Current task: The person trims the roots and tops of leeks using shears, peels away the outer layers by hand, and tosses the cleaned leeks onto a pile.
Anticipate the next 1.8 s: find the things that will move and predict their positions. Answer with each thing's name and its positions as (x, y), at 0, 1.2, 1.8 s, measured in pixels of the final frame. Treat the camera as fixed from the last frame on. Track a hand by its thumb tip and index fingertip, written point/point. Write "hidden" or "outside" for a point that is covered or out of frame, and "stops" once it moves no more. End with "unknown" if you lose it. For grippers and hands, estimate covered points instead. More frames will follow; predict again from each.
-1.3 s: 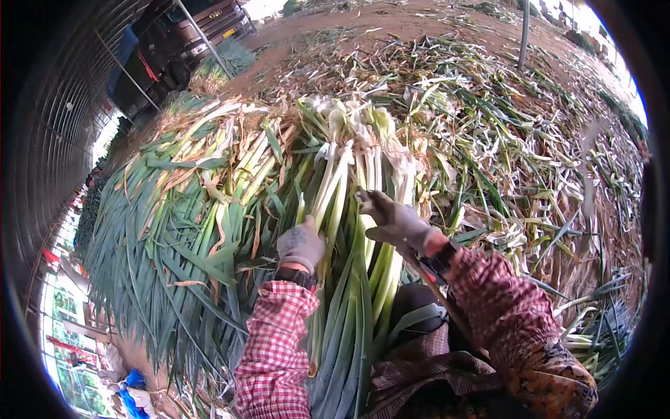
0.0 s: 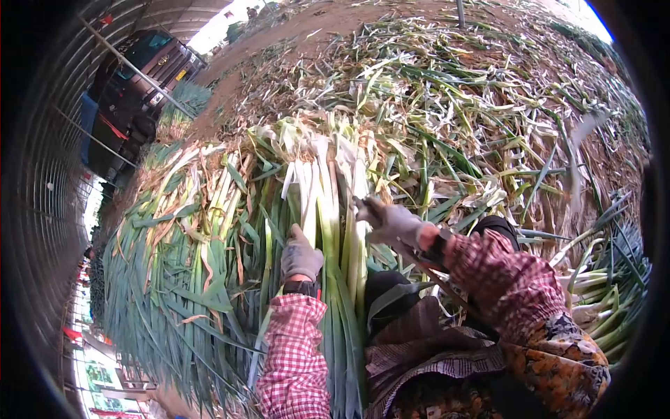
bunch of peeled leeks: (307, 215) (307, 220) (279, 214)
left hand: (313, 250)/(293, 228) (313, 251)/(294, 229) (289, 243)/(274, 222)
right hand: (374, 238)/(369, 206) (433, 132)/(431, 128) (347, 188)/(349, 203)

